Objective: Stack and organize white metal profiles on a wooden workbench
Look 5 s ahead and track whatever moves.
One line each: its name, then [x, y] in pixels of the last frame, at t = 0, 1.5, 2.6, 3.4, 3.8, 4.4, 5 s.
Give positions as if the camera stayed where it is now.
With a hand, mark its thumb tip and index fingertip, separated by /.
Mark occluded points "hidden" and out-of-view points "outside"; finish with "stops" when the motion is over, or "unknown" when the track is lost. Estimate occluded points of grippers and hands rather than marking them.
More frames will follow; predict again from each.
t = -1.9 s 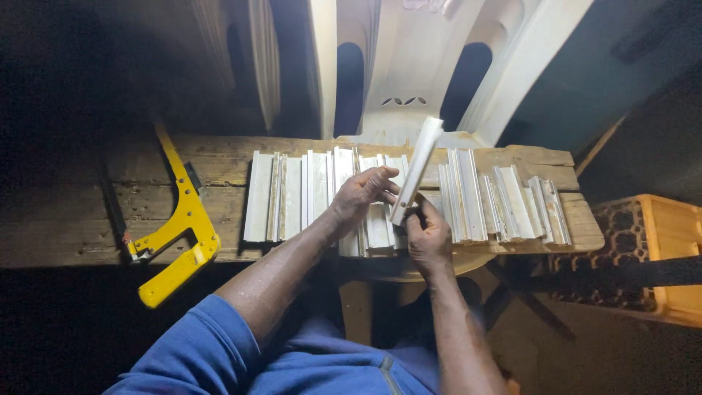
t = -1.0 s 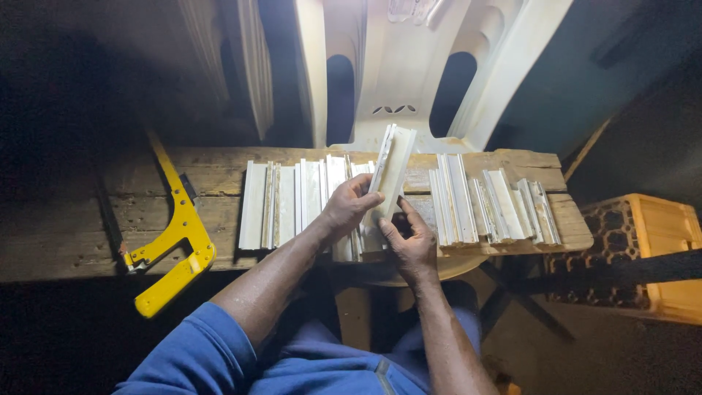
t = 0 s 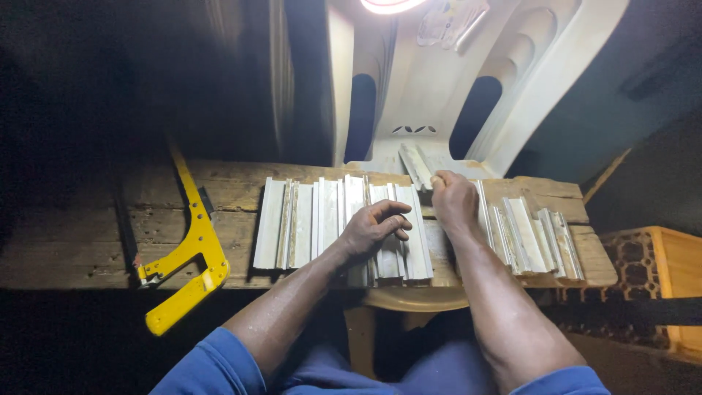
white grooved metal profile: [483, 208] [498, 229] [397, 220] [381, 207] [373, 207] [377, 207] [392, 196]
white metal channel profile: [415, 233] [415, 233] [415, 233] [415, 233] [412, 235] [425, 240] [433, 228]
left hand: [402, 218]/[409, 209] [400, 224]/[413, 214] [397, 211]/[397, 213] [392, 198]/[397, 199] [384, 195]/[389, 196] [386, 192]/[390, 192] [409, 215]/[398, 195]
right hand: [433, 179]/[433, 173] [505, 273]/[496, 254] [391, 261]/[418, 228] [366, 267]/[373, 243] [402, 263]/[428, 246] [443, 264]/[446, 253] [439, 276]/[457, 245]

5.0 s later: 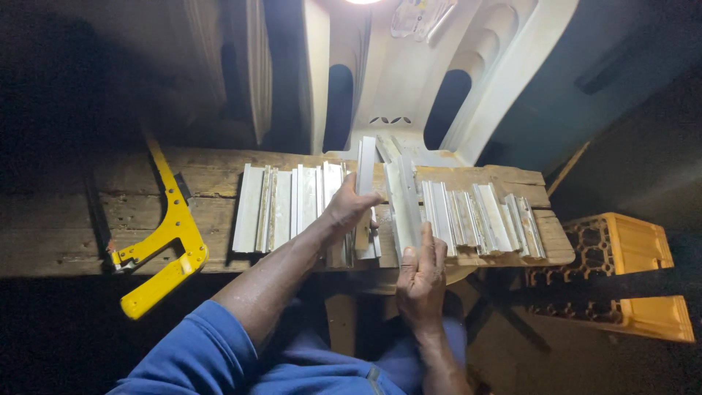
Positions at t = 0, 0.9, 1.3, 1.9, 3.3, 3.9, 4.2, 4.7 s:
white grooved metal profile: [365, 176] [357, 170] [352, 174] [362, 192] [335, 177] [333, 175] [342, 180] [403, 222]
white metal channel profile: [404, 204] [400, 153] [395, 150] [395, 150] [395, 150] hidden hidden hidden
white metal channel profile: [369, 237] [369, 237] [369, 237] hidden [424, 167] [400, 147] stops
left hand: [382, 196]/[373, 179] [380, 199]/[368, 186] [366, 186]/[364, 186] [353, 166]/[373, 188] [323, 155]/[339, 169] [327, 154]/[342, 173] [335, 154]/[352, 175] [382, 217]/[389, 207]
right hand: [411, 252]/[427, 223] [420, 154]/[420, 158] [430, 160]/[430, 158] [372, 241]/[379, 230] [440, 183]/[444, 180] [436, 156]/[436, 153] [377, 218]/[376, 213] [411, 238]/[401, 238]

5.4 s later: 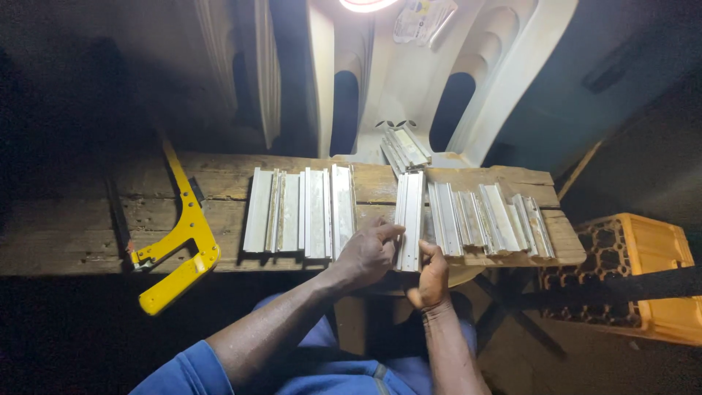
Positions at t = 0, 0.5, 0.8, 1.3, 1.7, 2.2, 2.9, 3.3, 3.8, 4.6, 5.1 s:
white grooved metal profile: [409, 222] [384, 215] [384, 202] stops
wide white metal profile: [343, 211] [343, 211] [343, 211] [380, 203] [375, 205] [385, 202] [370, 215] [371, 211] [373, 202] [375, 211] [376, 209]
white ridged metal profile: [316, 214] [316, 214] [316, 214] [316, 214] [316, 214] [316, 214] [303, 206] [329, 191] [332, 190] [331, 201] [342, 215]
left hand: [389, 241]/[408, 232] [330, 201]/[342, 189] [324, 198]/[337, 185] [357, 194]/[364, 204] [370, 209]/[368, 208] [363, 204]/[368, 203] [339, 206]/[327, 206] [340, 187]/[351, 200] [338, 204]/[350, 210] [357, 207]/[352, 215] [318, 206]/[306, 185]
right hand: [416, 237]/[409, 240] [371, 241]/[390, 226] [347, 250]/[361, 230] [386, 253]/[386, 249] [385, 256]/[385, 250] [394, 252]/[390, 245] [385, 245]/[385, 236] [380, 241]/[384, 225] [351, 250]/[378, 219] [369, 241]/[391, 224] [361, 242]/[379, 226]

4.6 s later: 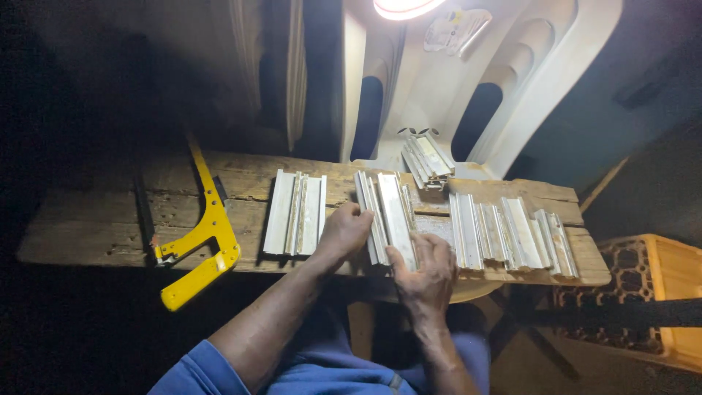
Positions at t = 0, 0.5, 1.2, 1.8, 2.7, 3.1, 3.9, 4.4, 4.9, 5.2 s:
wide white metal profile: [395, 219] [396, 217] [396, 217] [396, 217] [396, 217] [394, 215] [353, 213] stops
white ridged metal profile: [371, 217] [382, 232] [382, 232] [382, 232] [382, 232] hidden hidden hidden hidden hidden
stained white metal profile: [311, 215] [319, 208] [356, 222] [387, 227] [387, 227] [387, 227] hidden hidden hidden hidden
white flanged metal profile: [281, 213] [281, 213] [281, 213] [281, 213] [356, 224] [351, 223] [321, 218] [303, 215] stops
short white metal profile: [465, 230] [465, 230] [465, 230] [465, 230] [465, 230] [465, 230] [465, 230] [464, 228] [420, 229] [415, 234]
left hand: [376, 215]/[370, 222] [336, 211]/[325, 190] [344, 186]/[364, 193] [372, 210]/[375, 194] [352, 199]/[367, 194] [336, 188]/[338, 186] [340, 194]/[334, 177] [386, 220]/[389, 214] [416, 220]/[416, 216] [414, 224]/[419, 229]
right hand: [387, 250]/[411, 234] [379, 250]/[398, 235] [377, 258]/[394, 238] [390, 249]/[403, 232] [387, 249]/[401, 234] [387, 246]/[404, 224] [364, 240]/[376, 222] [462, 255]/[473, 246] [446, 253]/[435, 250] [437, 253]/[431, 252]

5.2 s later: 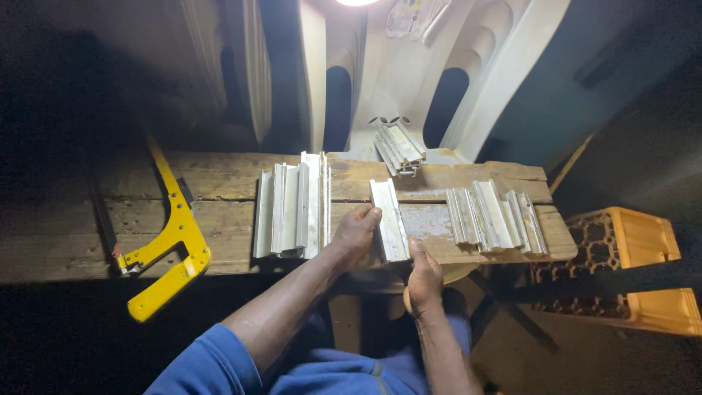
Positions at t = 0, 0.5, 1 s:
right hand: [413, 238]/[408, 237] [404, 246]/[406, 234] [397, 217]/[401, 241]

